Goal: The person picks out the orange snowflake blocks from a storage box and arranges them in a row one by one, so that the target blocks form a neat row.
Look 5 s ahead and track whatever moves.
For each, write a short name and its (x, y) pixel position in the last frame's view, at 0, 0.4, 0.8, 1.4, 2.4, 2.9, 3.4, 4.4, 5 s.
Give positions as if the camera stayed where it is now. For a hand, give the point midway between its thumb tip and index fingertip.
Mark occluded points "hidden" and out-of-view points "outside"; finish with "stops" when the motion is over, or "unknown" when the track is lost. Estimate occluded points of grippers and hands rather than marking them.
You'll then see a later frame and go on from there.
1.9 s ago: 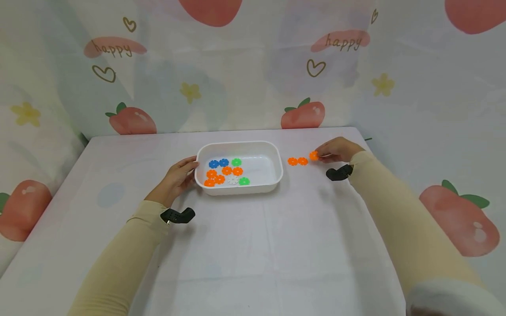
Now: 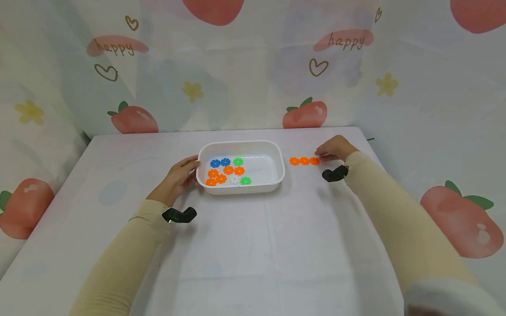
right hand: (326, 152) (302, 145) (278, 153) (259, 162) (250, 166) (249, 168) (250, 168) (255, 166) (258, 168)

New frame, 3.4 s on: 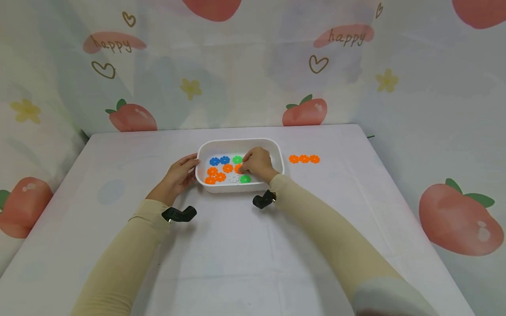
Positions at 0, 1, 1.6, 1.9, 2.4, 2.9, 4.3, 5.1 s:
orange snowflake block: (239, 169) (244, 166) (247, 168) (248, 169) (251, 168) (257, 168) (295, 152) (321, 151)
right hand: (250, 166) (254, 164) (258, 166) (259, 167) (261, 165) (267, 165) (305, 149) (330, 148)

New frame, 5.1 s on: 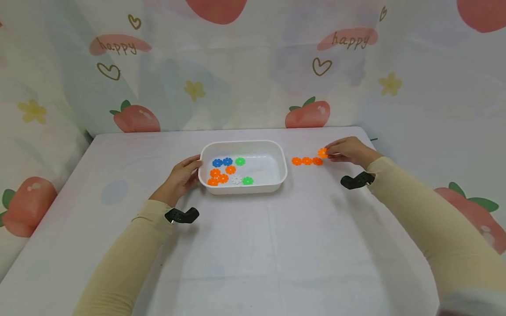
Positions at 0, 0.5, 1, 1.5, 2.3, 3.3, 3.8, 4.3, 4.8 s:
right hand: (333, 150) (340, 154) (339, 158) (336, 153) (282, 136) (244, 156) (242, 163) (240, 166) (239, 166)

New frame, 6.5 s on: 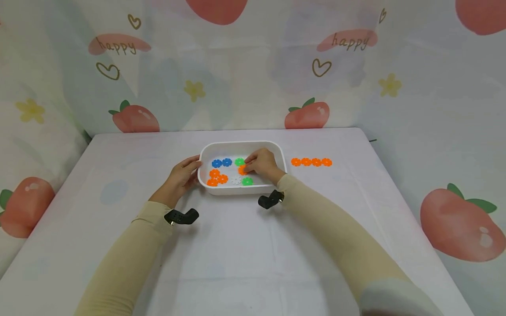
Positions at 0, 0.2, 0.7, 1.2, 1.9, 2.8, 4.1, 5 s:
orange snowflake block: (243, 169) (246, 169) (249, 168) (252, 166) (263, 164) (278, 163) (296, 169) (297, 170)
right hand: (253, 167) (257, 166) (261, 165) (263, 164) (274, 162) (288, 160) (307, 165) (309, 167)

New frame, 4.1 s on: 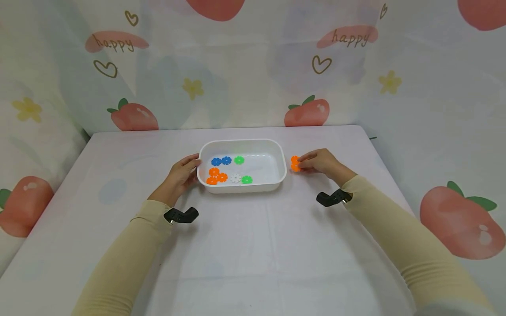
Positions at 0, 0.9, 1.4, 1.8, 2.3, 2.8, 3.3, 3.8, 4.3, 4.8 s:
right hand: (307, 163) (309, 165) (310, 162) (295, 143) (257, 143) (238, 159) (233, 166) (230, 172) stops

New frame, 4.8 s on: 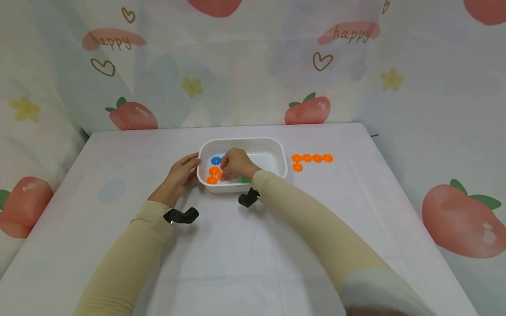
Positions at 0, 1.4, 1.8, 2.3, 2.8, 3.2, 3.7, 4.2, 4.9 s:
orange snowflake block: (221, 175) (227, 170) (235, 168) (241, 166) (248, 164) (259, 160) (266, 162) (276, 159) (287, 157)
right hand: (231, 174) (237, 168) (246, 166) (252, 165) (259, 162) (269, 158) (277, 159) (286, 156) (298, 154)

